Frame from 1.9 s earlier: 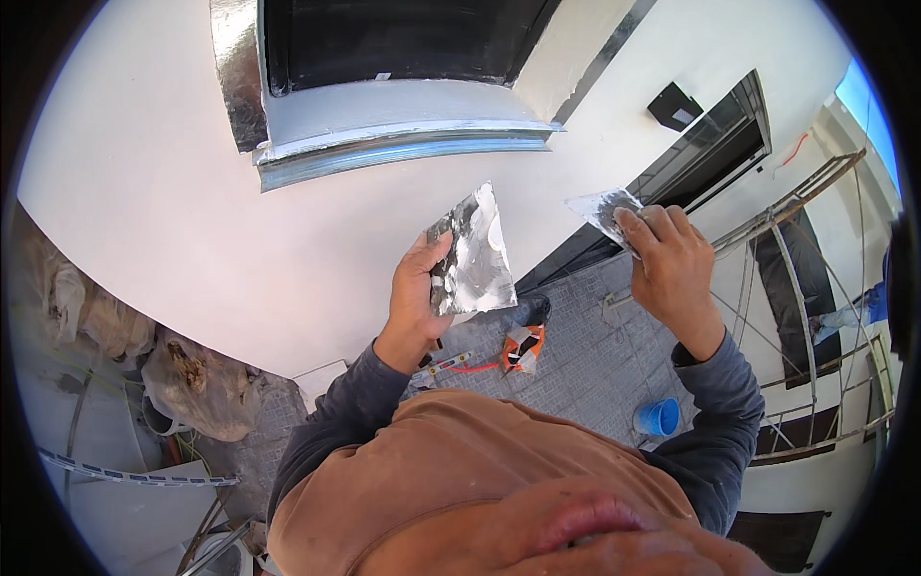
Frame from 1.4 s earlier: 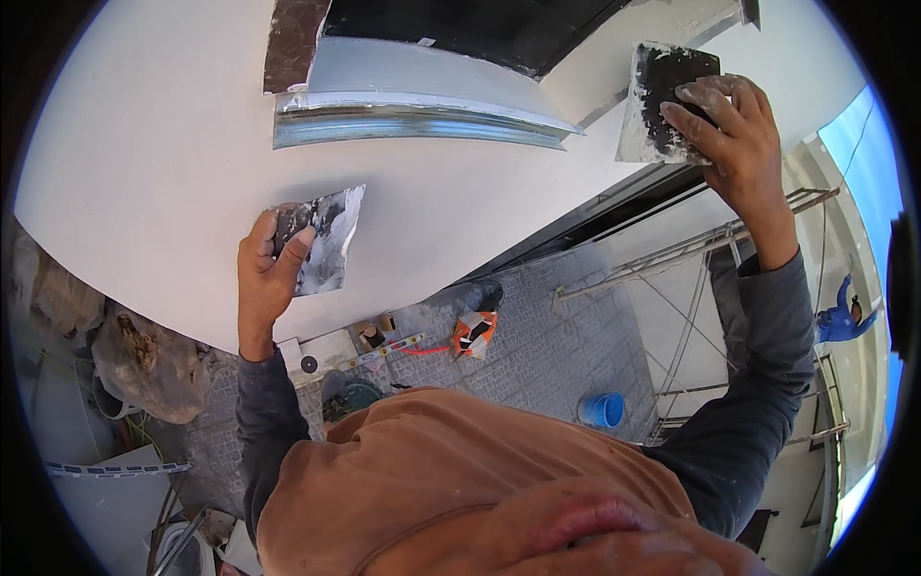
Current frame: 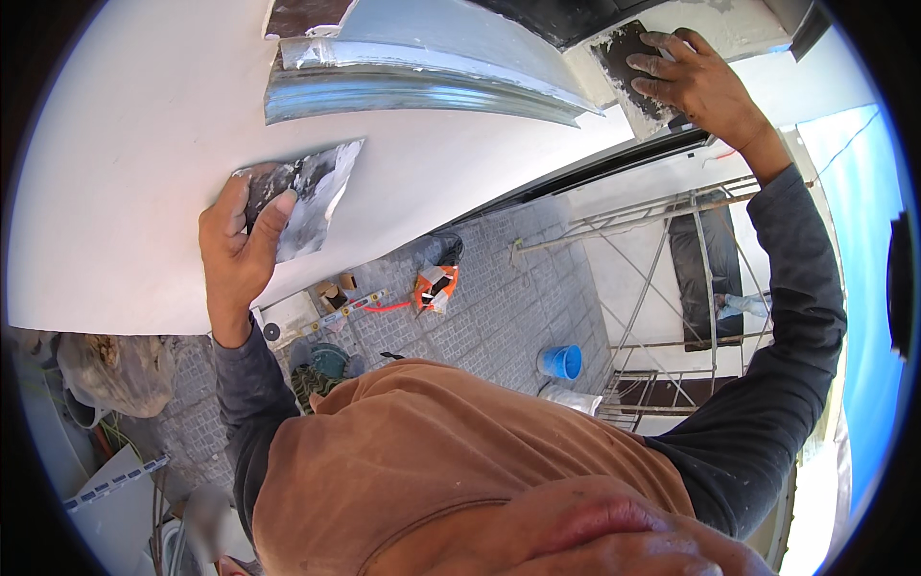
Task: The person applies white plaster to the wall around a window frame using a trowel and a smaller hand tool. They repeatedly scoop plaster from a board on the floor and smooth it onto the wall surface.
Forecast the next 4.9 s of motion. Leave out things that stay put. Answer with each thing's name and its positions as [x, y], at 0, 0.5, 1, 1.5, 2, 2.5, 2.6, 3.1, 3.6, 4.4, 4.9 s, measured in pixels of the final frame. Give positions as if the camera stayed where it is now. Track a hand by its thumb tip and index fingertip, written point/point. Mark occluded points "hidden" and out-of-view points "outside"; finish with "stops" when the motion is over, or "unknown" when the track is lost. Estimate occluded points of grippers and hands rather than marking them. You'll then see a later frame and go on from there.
plaster-covered metal scraper blade: [299, 200] [296, 203] [485, 227] [391, 222] [387, 236] [385, 239] [385, 238] [384, 238] [435, 227] [363, 311] [359, 315]
dark metal scraper blade: [636, 75] [774, 64] [559, 297] [652, 91] [641, 76] [658, 66] [664, 63] [713, 50] [655, 256] [653, 81] [610, 73]
left hand: [289, 194]/[278, 173] [284, 195]/[275, 179] [458, 208]/[479, 198] [390, 192]/[401, 160] [392, 217]/[412, 175] [391, 217]/[410, 178] [391, 217]/[410, 178] [387, 213]/[407, 182] [419, 191]/[428, 177] [334, 298]/[340, 281] [333, 302]/[336, 287]
right hand: [668, 92]/[641, 79] [787, 94]/[773, 69] [585, 322]/[574, 300] [690, 109]/[656, 92] [669, 90]/[640, 78] [697, 76]/[661, 62] [704, 73]/[666, 59] [755, 67]/[718, 44] [658, 288]/[674, 265] [676, 104]/[649, 91] [650, 79]/[612, 79]

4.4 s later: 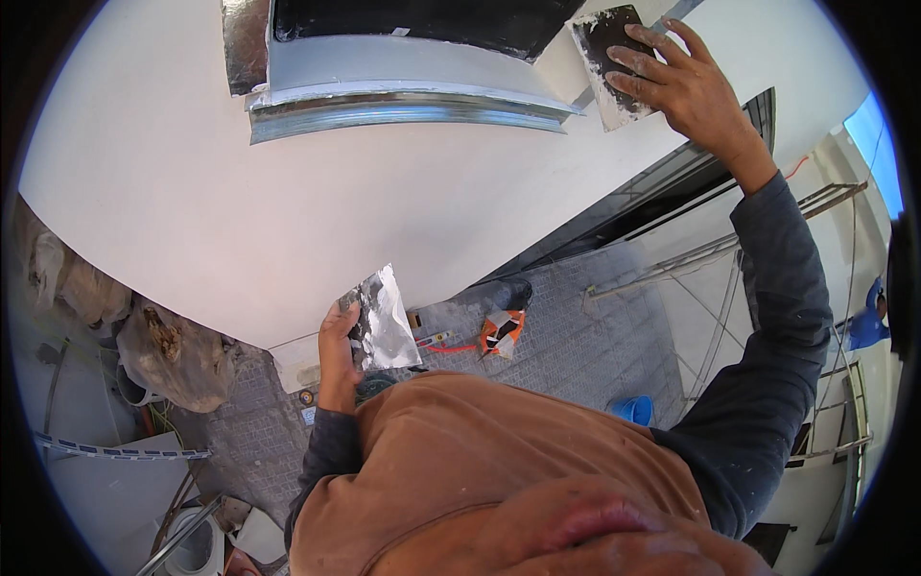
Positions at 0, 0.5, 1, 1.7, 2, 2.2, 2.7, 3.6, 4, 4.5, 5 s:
plaster-covered metal scraper blade: [380, 321] [381, 327] [381, 324] [388, 316] [467, 250] [480, 247] [514, 309] [402, 333] [391, 343] [393, 343] [435, 272]
dark metal scraper blade: [616, 66] [582, 74] [586, 73] [746, 23] [538, 276] [551, 269] [584, 294] [730, 82] [668, 33] [597, 49] [547, 293]
left hand: [354, 306]/[362, 292] [358, 312]/[363, 301] [359, 309]/[364, 297] [368, 296]/[376, 283] [436, 236]/[452, 228] [443, 223]/[460, 212] [485, 313]/[500, 304] [367, 320]/[382, 296] [362, 329]/[375, 308] [367, 326]/[380, 307] [426, 259]/[436, 251]
right hand: [649, 84]/[614, 78] [622, 69]/[584, 79] [623, 84]/[590, 76] [786, 56]/[739, 7] [573, 298]/[562, 270] [566, 301]/[557, 270] [599, 287]/[582, 269] [747, 103]/[752, 89] [719, 19]/[713, 4] [625, 52]/[613, 39] [559, 310]/[572, 302]

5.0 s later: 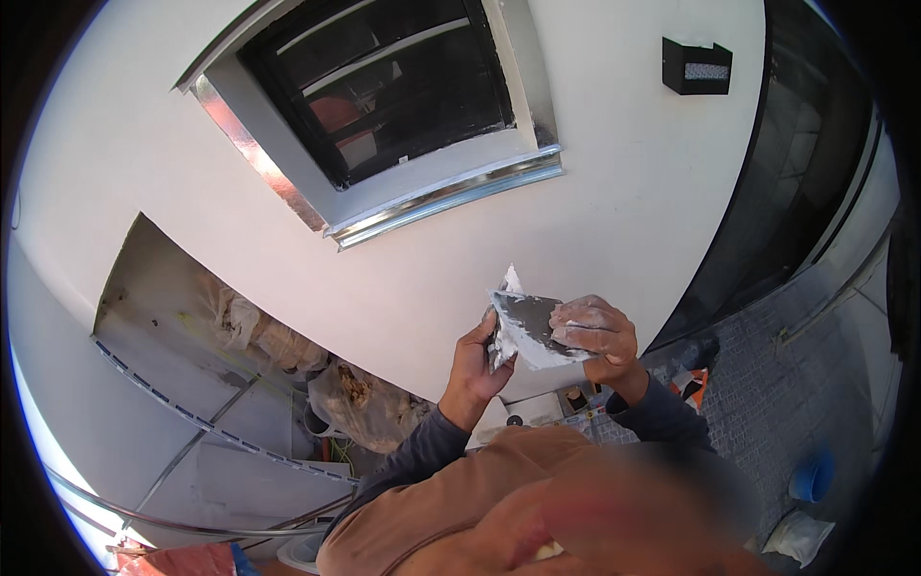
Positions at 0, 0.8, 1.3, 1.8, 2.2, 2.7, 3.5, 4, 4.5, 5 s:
plaster-covered metal scraper blade: [504, 324] [446, 353] [444, 369] [429, 370] [426, 367] [485, 320] [482, 349] [483, 348] [483, 343] [487, 324]
dark metal scraper blade: [535, 328] [602, 87] [570, 59] outside outside [554, 310] outside outside outside [611, 342]
left hand: [492, 313]/[505, 307] [417, 348]/[417, 324] [421, 371]/[419, 347] [406, 371]/[403, 349] [402, 370]/[404, 348] [457, 299]/[482, 279] [461, 328]/[479, 314] [461, 327]/[482, 311] [463, 323]/[484, 307] [469, 304]/[493, 297]
right hand: [566, 346]/[558, 335] [633, 108]/[629, 80] [556, 91]/[530, 79] [518, 4]/outside outside [531, 283]/[527, 265] outside outside outside [614, 320]/[613, 311]

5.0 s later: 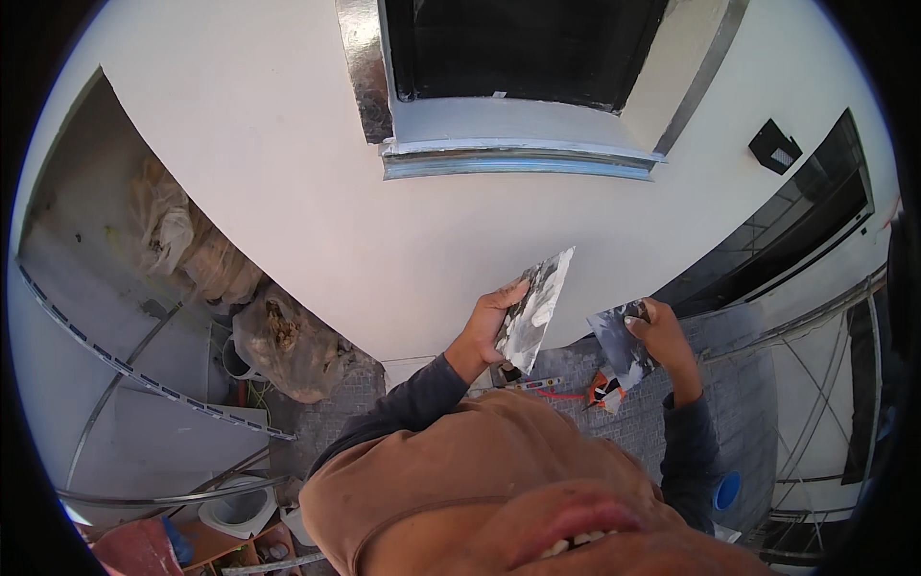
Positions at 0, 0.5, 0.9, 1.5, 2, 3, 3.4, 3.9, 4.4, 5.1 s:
plaster-covered metal scraper blade: [534, 310] [493, 296] [520, 257] [493, 239] [535, 308] [597, 486] [625, 508] [624, 550] [622, 562] [617, 563]
dark metal scraper blade: [622, 343] [551, 459] [520, 500] [520, 528] [549, 542] [593, 558] outside [628, 574] [619, 569] [623, 566]
left hand: [517, 283]/[545, 282] [478, 268]/[495, 265] [511, 226]/[519, 223] [500, 210]/[495, 197] [512, 295]/[527, 286] [595, 483]/[595, 486] [632, 502]/[630, 502] [629, 543]/[626, 542] [625, 557]/[623, 556] [620, 557]/[617, 557]
right hand: [631, 324]/[627, 314] [544, 505]/[549, 506] [532, 492]/[536, 495] [530, 526]/[529, 532] [545, 508]/[552, 510] [587, 562]/[592, 560] outside outside/[627, 575] [616, 573]/[619, 569] [621, 571]/[624, 566]

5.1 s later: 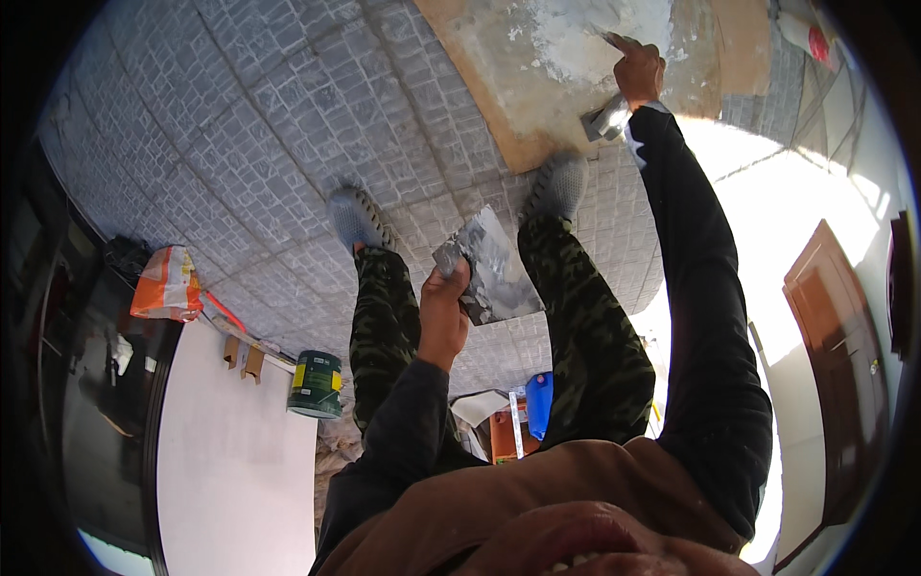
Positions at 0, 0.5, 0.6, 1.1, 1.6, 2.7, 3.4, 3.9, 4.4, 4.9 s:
plaster-covered metal scraper blade: [488, 268] [493, 271] [492, 268] [491, 269] [573, 153] outside outside [414, 562] [363, 540] [331, 526]
dark metal scraper blade: [606, 37] [586, 51] [594, 49] [594, 34] [707, 199] outside hidden hidden hidden hidden
left hand: [459, 263]/[466, 253] [463, 264]/[472, 256] [463, 264]/[471, 255] [462, 264]/[468, 255] [539, 131]/[543, 118] outside outside [429, 568]/[422, 563] [375, 544]/[368, 540] [337, 528]/[330, 525]
right hand: [621, 54]/[606, 33] [611, 63]/[590, 40] [615, 62]/[597, 38] [607, 47]/[590, 30] [683, 209]/[695, 184] outside [285, 432]/[283, 427] [223, 420]/[217, 411] [253, 407]/[246, 396] unknown

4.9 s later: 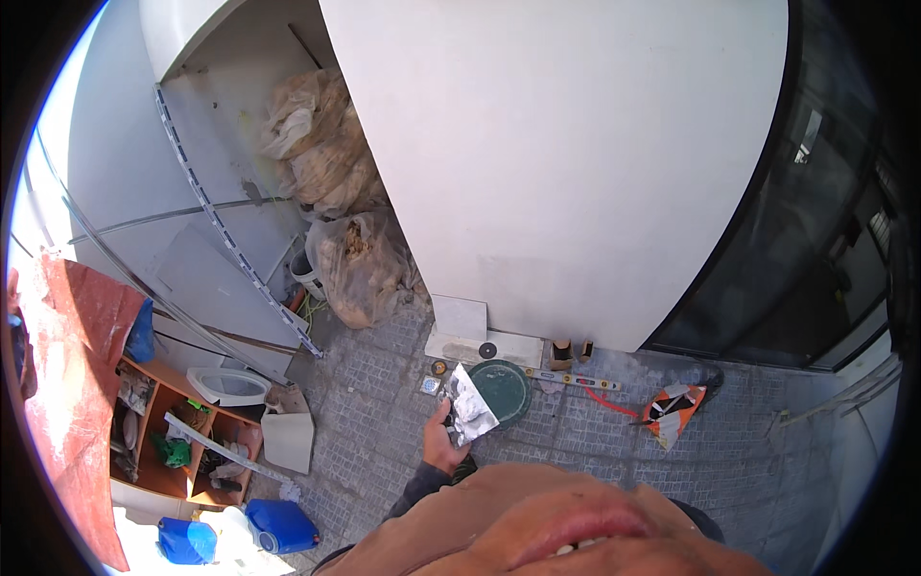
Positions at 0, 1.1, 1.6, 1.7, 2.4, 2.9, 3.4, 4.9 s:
plaster-covered metal scraper blade: [468, 406] [414, 304] [446, 292] [464, 266] [501, 114] [519, 77] [576, 69] [606, 45]
dark metal scraper blade: hidden hidden hidden hidden hidden [655, 291] [651, 273] [632, 11]
left hand: [445, 399]/[459, 392] [402, 291]/[414, 292] [438, 274]/[447, 277] [463, 252]/[470, 256] [489, 101]/[501, 106] [507, 65]/[523, 68] [571, 55]/[585, 63] [603, 34]/[617, 41]

